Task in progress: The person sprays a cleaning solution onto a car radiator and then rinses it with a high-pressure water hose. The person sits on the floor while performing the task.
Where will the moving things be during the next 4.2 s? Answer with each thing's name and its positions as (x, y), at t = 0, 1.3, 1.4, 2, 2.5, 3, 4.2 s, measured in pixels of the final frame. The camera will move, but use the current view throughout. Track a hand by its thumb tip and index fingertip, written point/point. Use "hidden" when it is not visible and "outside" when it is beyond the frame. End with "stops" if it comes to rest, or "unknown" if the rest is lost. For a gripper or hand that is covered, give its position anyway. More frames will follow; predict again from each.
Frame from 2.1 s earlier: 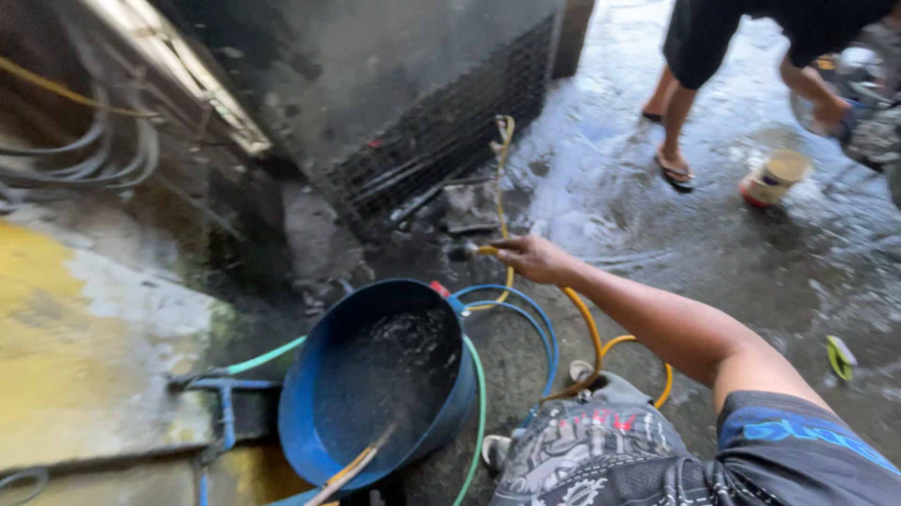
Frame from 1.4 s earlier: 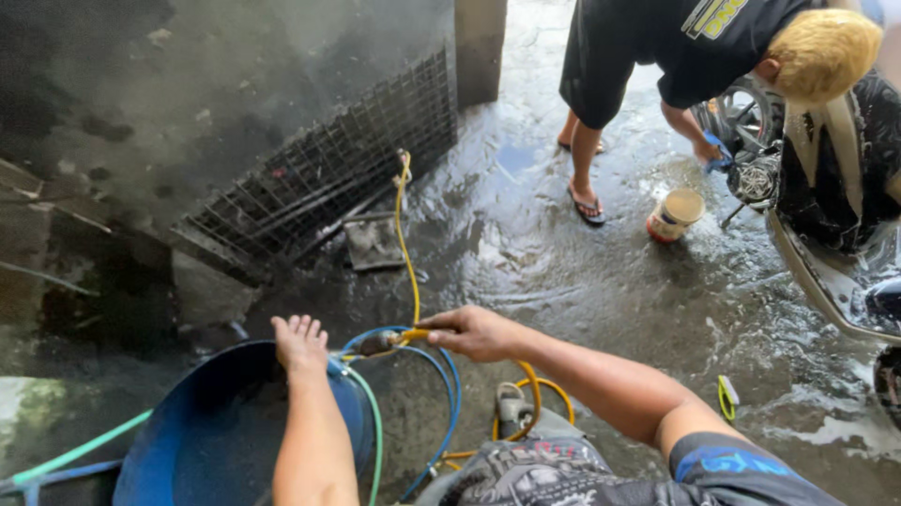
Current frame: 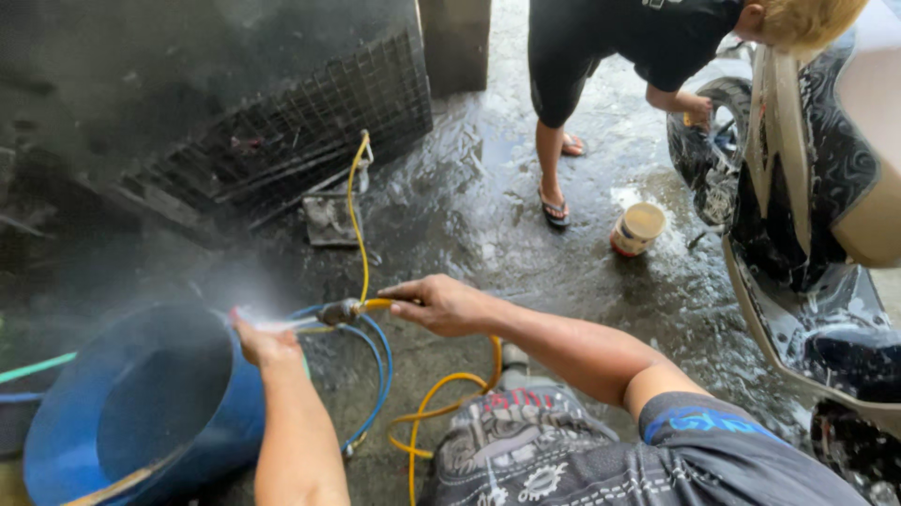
black spray nozzle on orange hose: (339, 312) (336, 303) (334, 304) (322, 323) (312, 333) (300, 328) (256, 331)
left hand: (227, 310)/(250, 302) (229, 322)/(244, 313) (230, 322)/(243, 310) (204, 324)/(224, 310) (178, 339)/(207, 319) (205, 327)/(222, 313) (252, 325)/(280, 320)
right hand: (391, 309)/(379, 293) (392, 305)/(375, 289) (389, 305)/(373, 290) (383, 322)/(366, 309) (370, 332)/(353, 315) (358, 328)/(342, 314) (281, 339)/(287, 328)

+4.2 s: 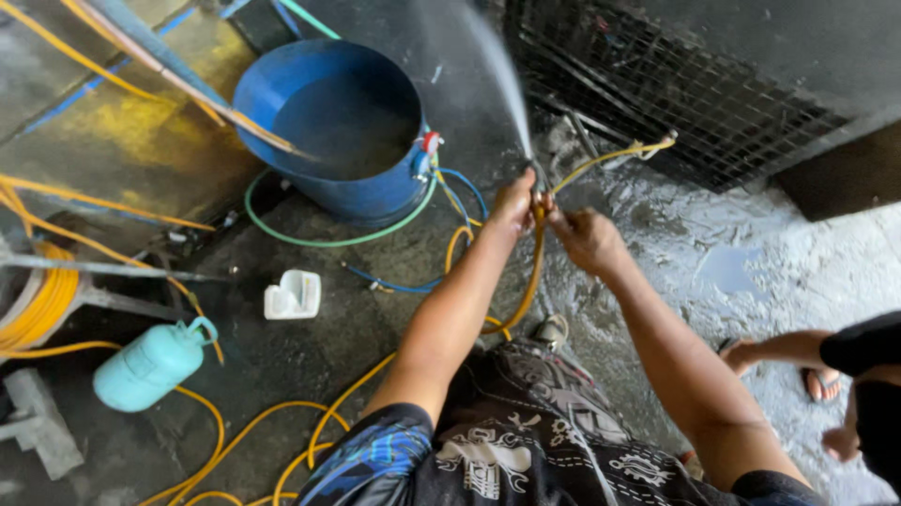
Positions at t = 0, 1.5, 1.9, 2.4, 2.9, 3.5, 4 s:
black spray nozzle on orange hose: (536, 180) (497, 186) (509, 172) (570, 221) (598, 259) (584, 236) (568, 227)
left hand: (530, 170)/(546, 190) (490, 186)/(501, 201) (506, 167)/(519, 175) (523, 179)/(523, 183) (528, 217)/(521, 229) (498, 250)/(491, 252) (507, 260)/(499, 258)
right hand: (554, 211)/(559, 207) (486, 113)/(493, 111) (530, 187)/(523, 191) (591, 247)/(588, 234) (614, 272)/(610, 270) (593, 248)/(590, 246) (575, 239)/(572, 237)

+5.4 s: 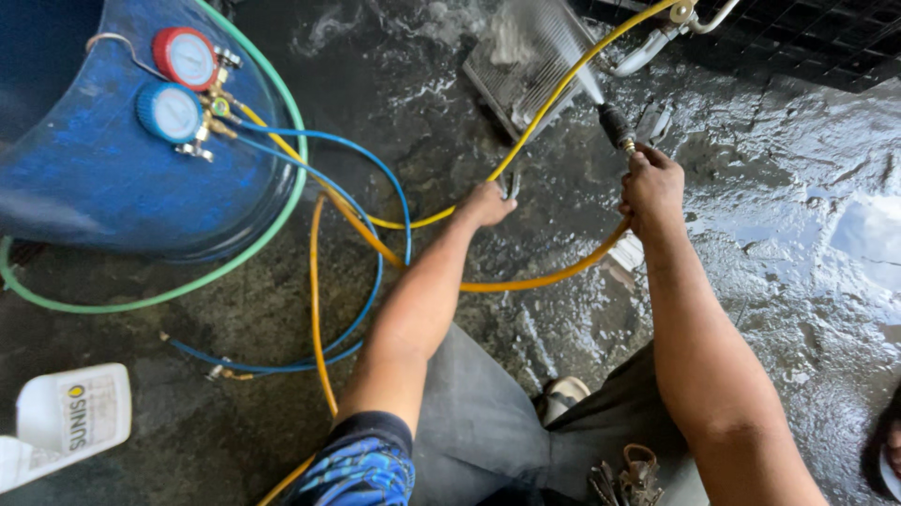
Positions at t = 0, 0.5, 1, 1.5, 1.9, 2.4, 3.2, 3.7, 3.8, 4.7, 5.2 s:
black spray nozzle on orange hose: (615, 126) (640, 126) (623, 117) (587, 116) (581, 125) (568, 115) (571, 115) (594, 134) (595, 136) (582, 151) (576, 161)
yellow gauge charging hose: (504, 164) (504, 164) (429, 128) (397, 133) (391, 126) (387, 120) stops
left hand: (515, 201)/(504, 193) (558, 163)/(530, 131) (443, 140)/(431, 145) (410, 125)/(397, 131) (404, 113)/(392, 123) (401, 108)/(389, 119) (406, 111)/(393, 121) (406, 109)/(394, 118) stops
right hand: (637, 154)/(633, 145) (669, 166)/(663, 155) (648, 151)/(642, 140) (608, 142)/(606, 136) (604, 149)/(603, 144) (591, 144)/(591, 136) (593, 144)/(593, 137) (612, 159)/(612, 151) (613, 161)/(613, 153) (602, 176)/(604, 169) (598, 184)/(599, 180)

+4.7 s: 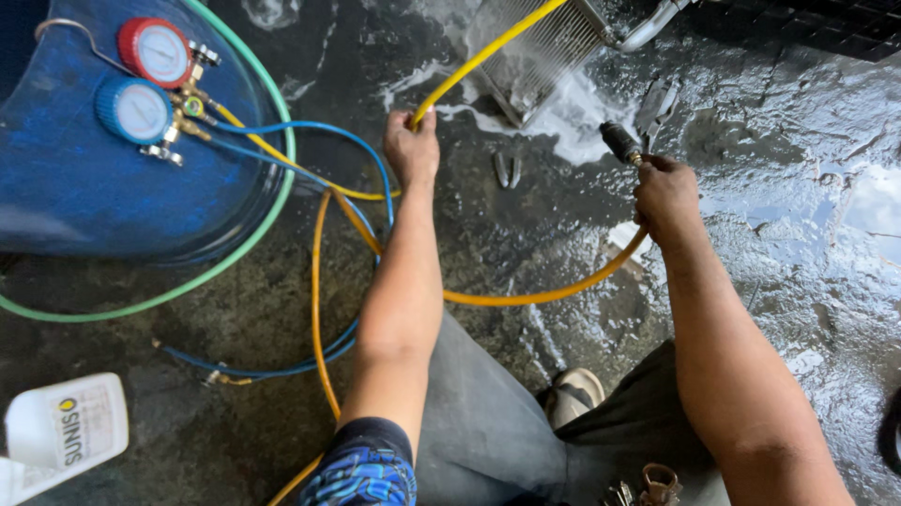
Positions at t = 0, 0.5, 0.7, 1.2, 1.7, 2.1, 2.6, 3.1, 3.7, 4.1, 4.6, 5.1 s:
black spray nozzle on orange hose: (619, 142) (613, 153) (602, 165) (593, 169) (601, 162) (610, 147) (602, 151) (607, 145) (595, 141) (598, 138) (590, 147) (599, 138)
right hand: (644, 168)/(644, 159) (641, 177)/(638, 172) (634, 186)/(627, 181) (624, 187)/(618, 183) (629, 184)/(625, 179) (634, 171)/(632, 165) (628, 172)/(626, 166) (629, 169)/(628, 163) (622, 168)/(618, 161) (624, 164)/(623, 154) (618, 174)/(616, 166) (623, 167)/(621, 159)

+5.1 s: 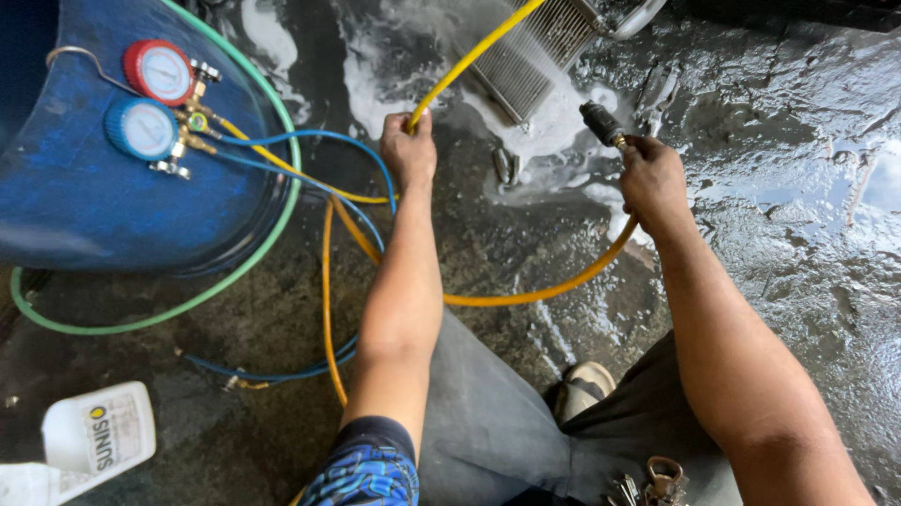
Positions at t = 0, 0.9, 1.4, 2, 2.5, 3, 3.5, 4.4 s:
black spray nozzle on orange hose: (601, 124) (588, 139) (579, 139) (581, 137) (605, 117) (596, 115) (584, 134) (584, 160)
right hand: (629, 151)/(627, 143) (618, 165)/(617, 156) (611, 165)/(611, 158) (611, 160)/(609, 154) (627, 150)/(626, 141) (621, 150)/(618, 136) (609, 157)/(605, 148) (611, 178)/(603, 171)

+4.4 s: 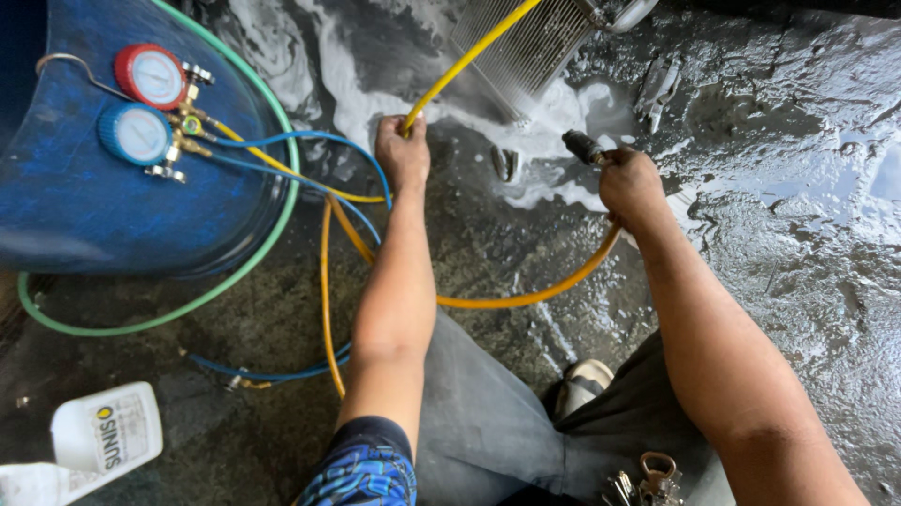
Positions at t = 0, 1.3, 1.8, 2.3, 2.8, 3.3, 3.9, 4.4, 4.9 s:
black spray nozzle on orange hose: (584, 148) (597, 103) (602, 99) (531, 167) (502, 187) (498, 189) (500, 183) (484, 214) (529, 164)
yellow gauge charging hose: (407, 125) (407, 126) (412, 123) (439, 129) (457, 149) stops
left hand: (419, 113)/(408, 124) (416, 111)/(404, 123) (420, 110)/(408, 122) (436, 125)/(433, 119) (372, 140)/(376, 138) (371, 141)/(375, 140) (364, 146)/(390, 145) (388, 160)/(398, 138) (415, 126)/(421, 131)
right hand: (612, 165)/(605, 158) (621, 141)/(621, 127) (625, 140)/(624, 126) (579, 182)/(568, 172) (557, 198)/(538, 185) (552, 199)/(534, 187) (555, 195)/(537, 181) (543, 217)/(518, 202) (579, 184)/(566, 167)

